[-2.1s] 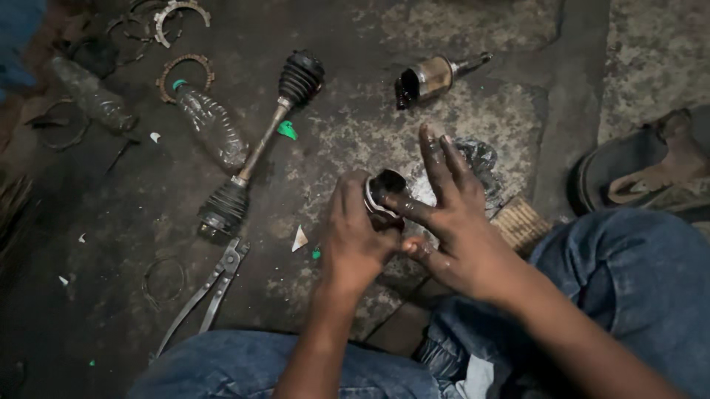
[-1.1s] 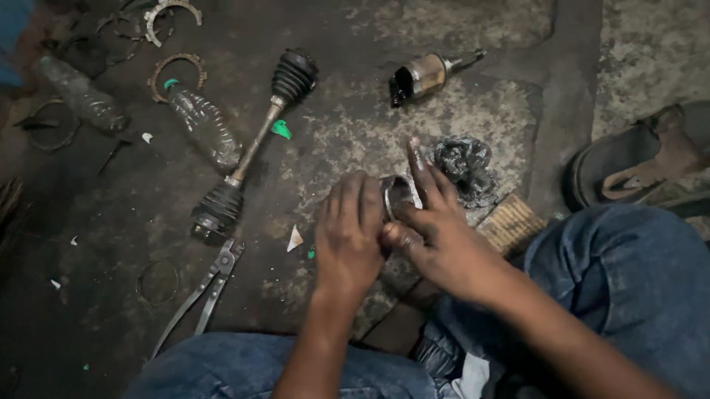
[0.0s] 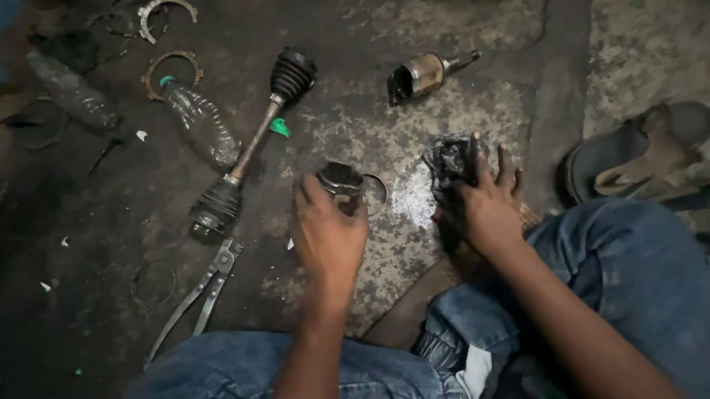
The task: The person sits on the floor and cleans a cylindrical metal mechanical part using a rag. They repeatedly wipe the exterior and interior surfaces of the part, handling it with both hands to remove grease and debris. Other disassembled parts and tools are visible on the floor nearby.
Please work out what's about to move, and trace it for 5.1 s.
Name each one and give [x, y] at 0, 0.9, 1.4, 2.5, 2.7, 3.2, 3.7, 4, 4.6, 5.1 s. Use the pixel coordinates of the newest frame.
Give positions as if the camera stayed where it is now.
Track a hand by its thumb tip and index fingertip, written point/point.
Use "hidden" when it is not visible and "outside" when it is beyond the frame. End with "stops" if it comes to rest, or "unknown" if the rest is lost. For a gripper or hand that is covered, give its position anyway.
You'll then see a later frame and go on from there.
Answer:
cylindrical metal CV joint housing: [339, 187] [342, 191] [341, 191] [332, 211] [331, 209] stops
crumpled greasy plastic bag: [451, 172] [458, 174] [469, 178] [469, 178] [475, 179] [469, 171] [468, 174] [468, 165] [461, 170] [453, 171]
left hand: [357, 198]/[319, 181] [358, 201]/[316, 182] [367, 206]/[322, 178] [362, 217]/[318, 193] [366, 214]/[318, 186] [462, 190]/[458, 171] [455, 169]/[450, 160] [459, 168]/[458, 157] [474, 175]/[469, 173] [455, 167]/[448, 180]
right hand: [442, 217]/[454, 189] [467, 184]/[463, 163] [482, 185]/[500, 106] [515, 188]/[547, 123] [487, 213]/[516, 175] [490, 181]/[521, 130] [490, 206]/[492, 172] [481, 205]/[481, 158] [473, 183]/[471, 176] [466, 199]/[456, 171]

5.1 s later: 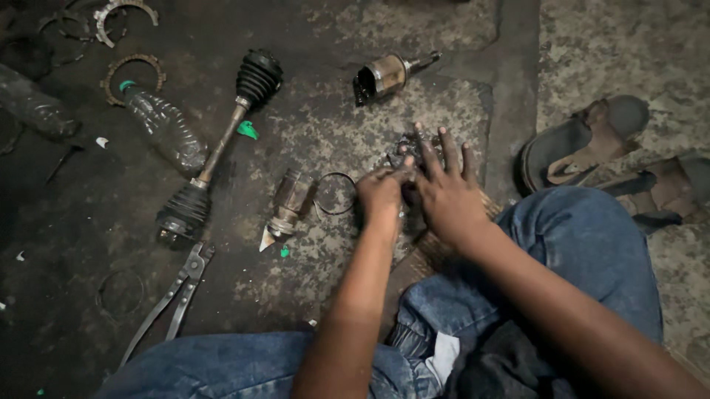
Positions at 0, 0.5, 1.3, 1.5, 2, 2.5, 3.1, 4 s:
crumpled greasy plastic bag: [410, 166] [423, 159] [450, 169] stops
dark gray rag: [505, 361] [505, 361] [505, 361] [505, 361] [506, 373] [463, 308] [420, 279] [403, 165]
left hand: [411, 162]/[406, 174] [407, 156]/[399, 157] [422, 197]/[381, 138] [423, 253]/[383, 192] [451, 331]/[451, 313] outside/[400, 312] [454, 351]/[469, 302] [457, 222]/[423, 211]
right hand: [423, 191]/[412, 165] [446, 200]/[417, 178] [495, 123]/[481, 112] [499, 121]/[487, 110] [543, 165]/[495, 145] [650, 292]/[557, 165] [434, 361]/[416, 354] [418, 266]/[410, 218]

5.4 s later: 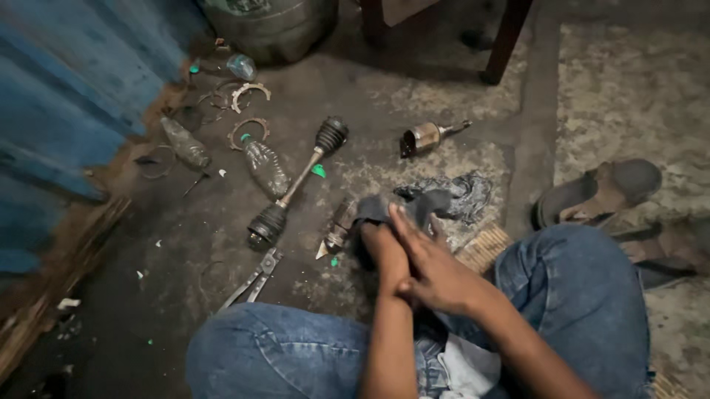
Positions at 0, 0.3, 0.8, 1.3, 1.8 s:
dark gray rag: [399, 216] [422, 224] [509, 230] [449, 271] [468, 263]
left hand: [401, 207]/[396, 206] [433, 207]/[422, 200] [468, 245]/[478, 209] [433, 209]/[424, 200] [421, 237]/[421, 219]
right hand: [398, 284]/[401, 207] [541, 198]/[482, 173] [516, 218]/[498, 199] [443, 255]/[441, 216] [481, 240]/[457, 228]

